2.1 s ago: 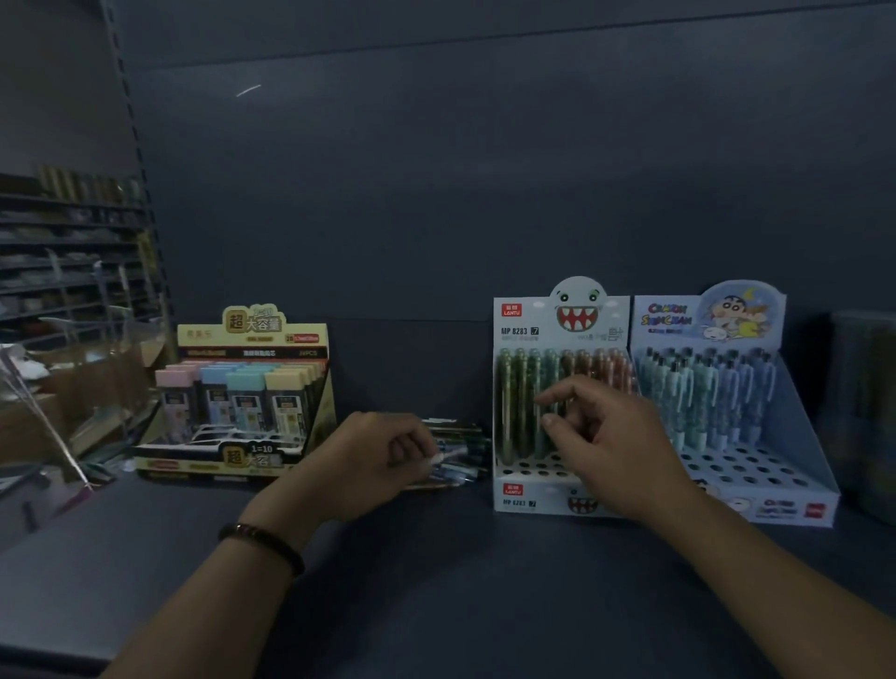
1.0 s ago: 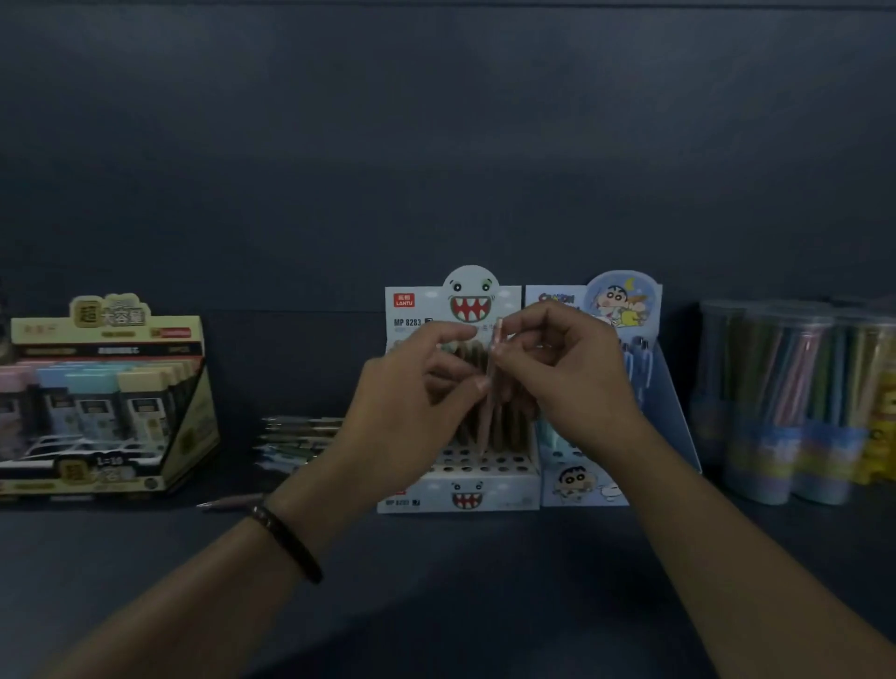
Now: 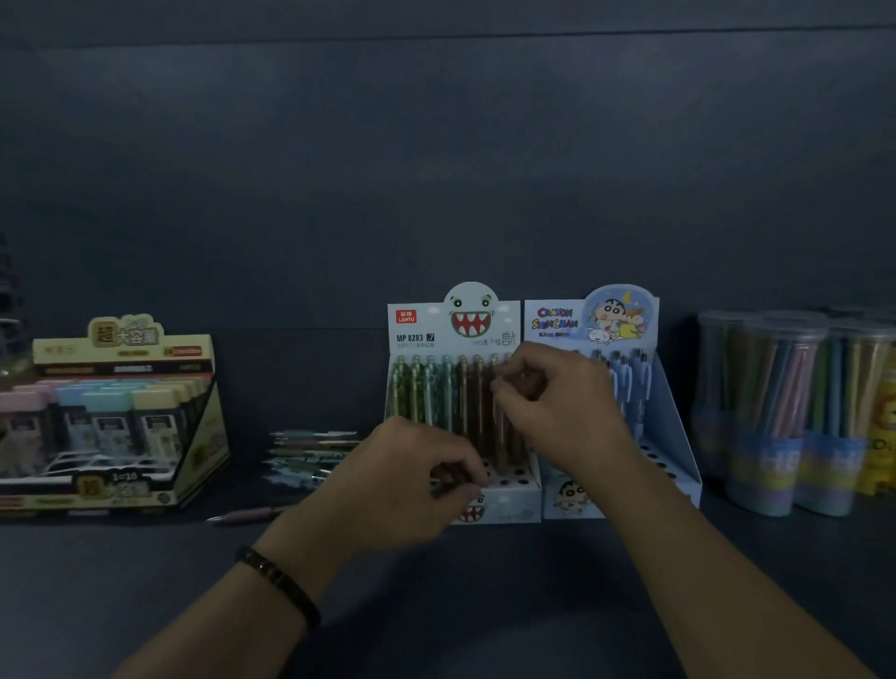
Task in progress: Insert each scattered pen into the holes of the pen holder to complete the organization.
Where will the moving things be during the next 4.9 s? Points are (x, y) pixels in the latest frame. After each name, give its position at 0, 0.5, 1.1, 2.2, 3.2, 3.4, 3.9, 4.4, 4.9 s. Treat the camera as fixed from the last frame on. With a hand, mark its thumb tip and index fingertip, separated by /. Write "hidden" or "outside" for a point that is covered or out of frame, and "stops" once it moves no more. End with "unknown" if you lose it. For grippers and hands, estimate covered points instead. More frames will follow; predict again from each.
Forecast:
translucent brown pen: (255, 514) (255, 514) (279, 509) (461, 380) (457, 413) (457, 412) (455, 412) hidden hidden
left hand: (478, 486)/(490, 481) (310, 382)/(309, 390) (317, 514)/(314, 503) (444, 440)/(449, 423) (446, 490)/(455, 488) (445, 490)/(454, 486) (395, 405)/(396, 392) (319, 483)/(331, 469) (330, 493)/(341, 491)
right hand: (500, 380)/(503, 383) (424, 406)/(424, 406) (423, 422)/(421, 430) (493, 329)/(501, 304) (468, 362)/(470, 352) (478, 366)/(464, 355) (484, 392)/(461, 356) (431, 430)/(416, 428) (432, 433)/(417, 436)

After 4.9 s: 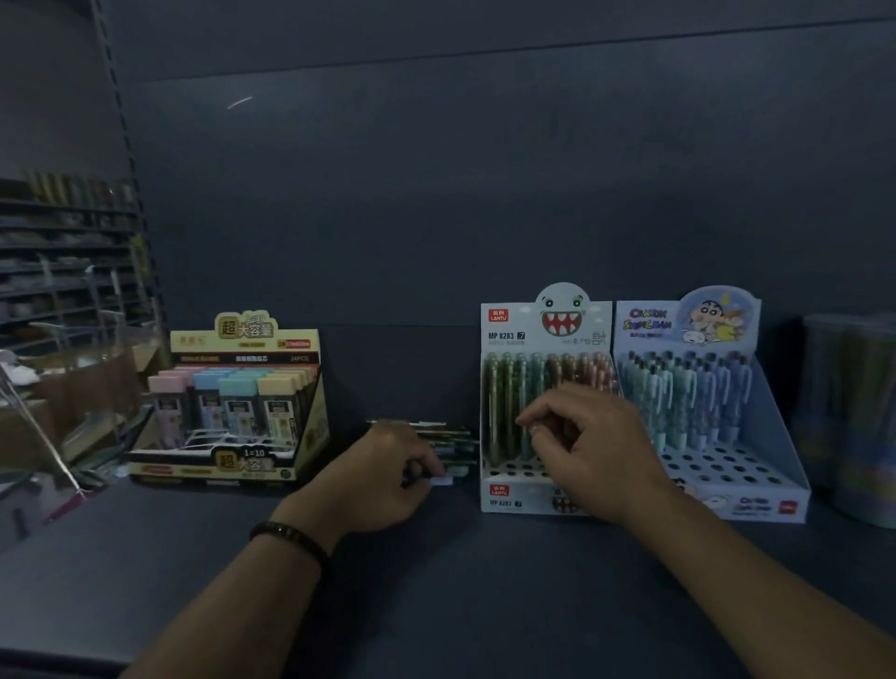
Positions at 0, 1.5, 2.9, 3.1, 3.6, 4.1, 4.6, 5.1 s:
lavender-blue patterned pen: (413, 480) (582, 412) (732, 407) stops
light mint patterned pen: hidden hidden (462, 465) (462, 465) (447, 471) (435, 475) (425, 479) (452, 447)
left hand: (431, 478)/(440, 477) (576, 460)/(576, 424) (773, 505)/(773, 458) (769, 513)/(768, 467) (583, 349)/(602, 336) (429, 452)/(439, 447) (436, 470)/(438, 471) (459, 432)/(457, 429)
right hand: (537, 427)/(521, 429) (601, 359)/(584, 342) (746, 371)/(735, 359) (742, 377)/(734, 357) (688, 366)/(686, 372) (553, 401)/(553, 413) (545, 419)/(547, 433) (522, 419)/(524, 417)

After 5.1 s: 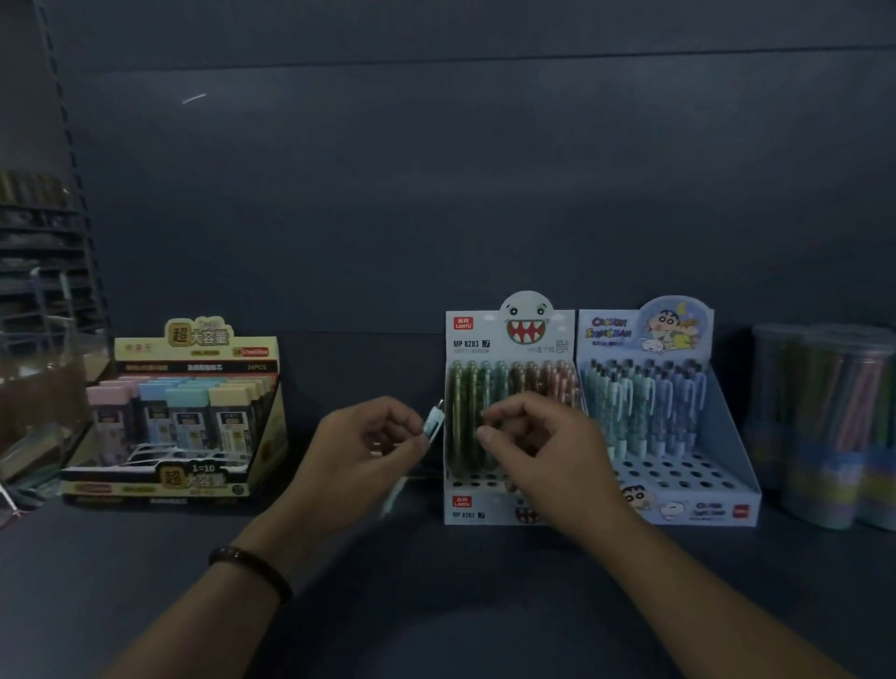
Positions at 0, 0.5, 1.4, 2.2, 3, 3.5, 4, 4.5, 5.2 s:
light mint patterned pen: (413, 458) (472, 451) (652, 408) (631, 423) (626, 421) (626, 421) (626, 421) (626, 421) hidden
translucent olive green pen: hidden hidden hidden hidden hidden hidden hidden (390, 436) (478, 412)
left hand: (421, 442)/(419, 439) (473, 439)/(470, 429) (664, 493)/(654, 462) (659, 489)/(659, 454) (375, 437)/(384, 425) (392, 455)/(398, 439) (398, 445)/(400, 439) (401, 425)/(409, 415) (454, 437)/(449, 433)
right hand: (484, 429)/(485, 426) (487, 412)/(494, 405) (667, 363)/(662, 349) (643, 394)/(644, 387) (495, 398)/(494, 408) (483, 437)/(481, 450) (485, 437)/(484, 451) (481, 431)/(481, 443) (512, 380)/(510, 387)

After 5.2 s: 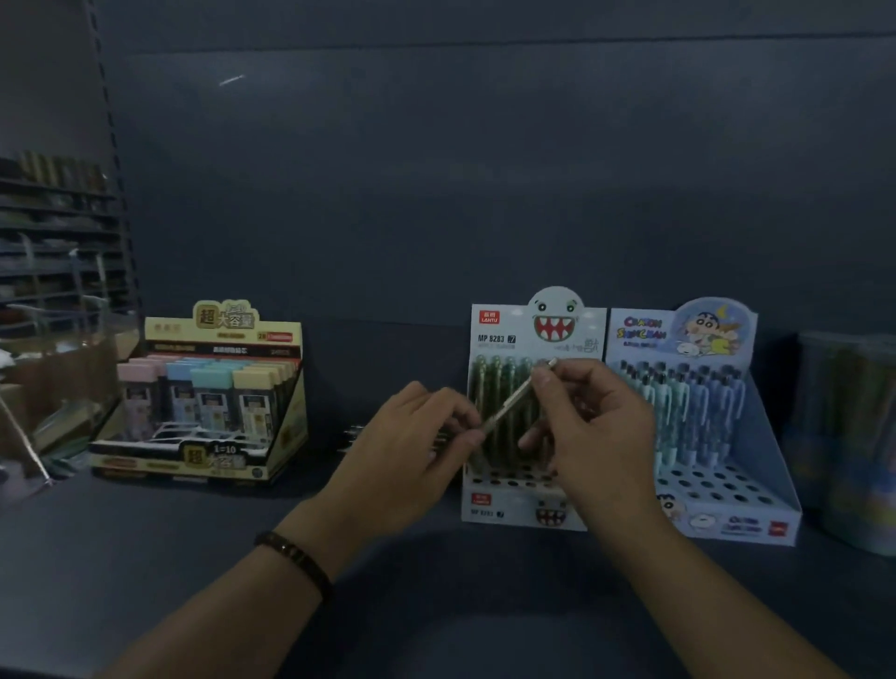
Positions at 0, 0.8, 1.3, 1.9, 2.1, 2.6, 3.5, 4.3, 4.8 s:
translucent teal pen: hidden hidden hidden hidden hidden (414, 399) (505, 415) (569, 384) (538, 400)
left hand: (477, 432)/(472, 429) (478, 484)/(478, 474) (476, 490)/(480, 479) (399, 457)/(411, 437) (401, 444)/(414, 421) (412, 405)/(421, 397) (493, 446)/(502, 436) (491, 478)/(496, 464) (492, 492)/(506, 484)
right hand: (541, 377)/(539, 385) (524, 367)/(529, 336) (502, 393)/(499, 366) (521, 407)/(520, 371) (514, 414)/(510, 383) (513, 408)/(511, 379) (512, 392)/(521, 402) (585, 347)/(595, 316) (541, 370)/(542, 330)

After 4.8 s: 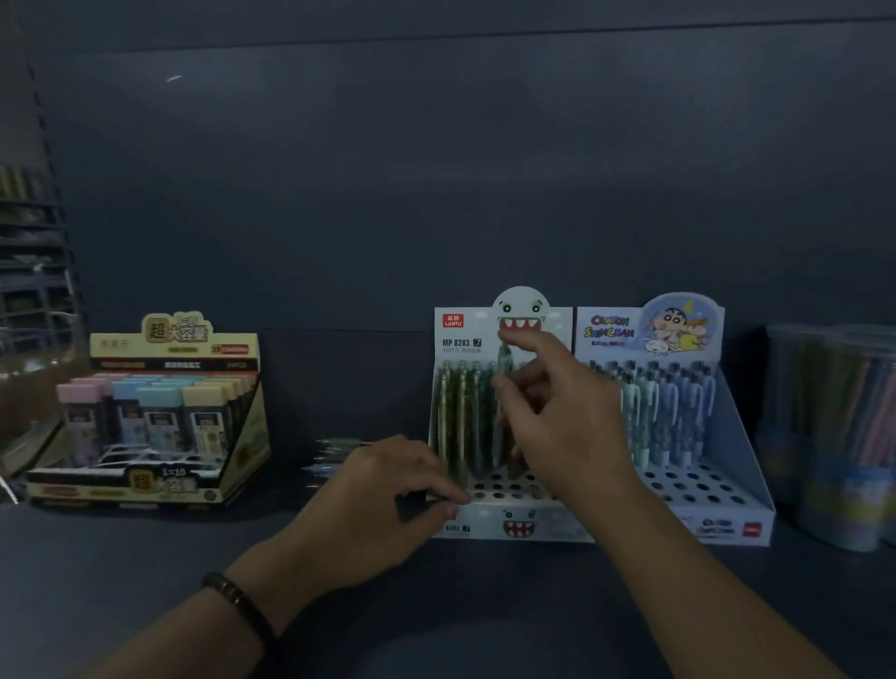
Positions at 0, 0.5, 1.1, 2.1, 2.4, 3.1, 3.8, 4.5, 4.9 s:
translucent teal pen: (500, 406) (499, 416) (496, 426) hidden hidden hidden hidden hidden hidden
translucent olive green pen: hidden hidden hidden (374, 490) (362, 509) (403, 452) (454, 412) (439, 432) (440, 428)
left hand: (456, 505)/(470, 497) (452, 506)/(466, 499) (377, 432)/(385, 421) (357, 492)/(363, 492) (382, 473)/(385, 475) (409, 445)/(419, 447) (438, 477)/(436, 431) (408, 501)/(408, 469) (343, 460)/(358, 444)
right hand: (502, 374)/(501, 332) (495, 382)/(500, 344) (505, 396)/(495, 369) (483, 414)/(471, 399) (479, 414)/(467, 403) (446, 432)/(447, 424) (469, 398)/(477, 333) (446, 416)/(437, 354) (454, 432)/(434, 359)

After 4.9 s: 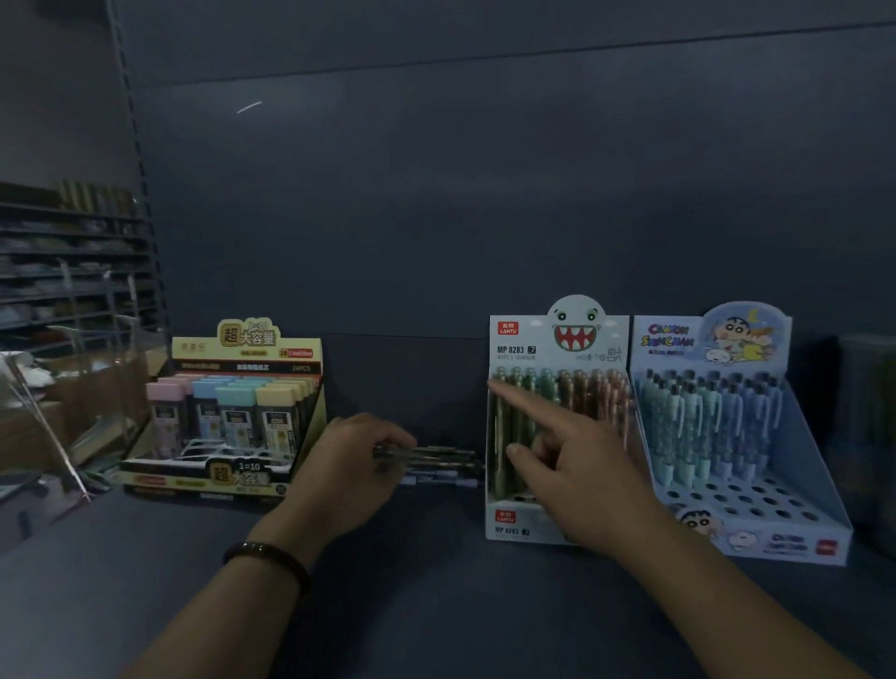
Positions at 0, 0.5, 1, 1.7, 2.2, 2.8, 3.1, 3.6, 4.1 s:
translucent pinkish-brown pen: hidden (416, 461) (459, 425) (539, 395) (623, 383) (609, 427) stops
left hand: (401, 461)/(416, 445) (423, 465)/(434, 450) (461, 425)/(453, 414) (497, 439)/(496, 394) (538, 499)/(541, 478) (544, 519)/(552, 510) stops
right hand: (515, 437)/(499, 366) (537, 421)/(526, 368) (517, 421)/(524, 379) (591, 371)/(581, 378) (665, 341)/(663, 354) (606, 378)/(609, 391) (604, 375)/(608, 391) (601, 387)/(604, 385) (596, 391)/(587, 371)

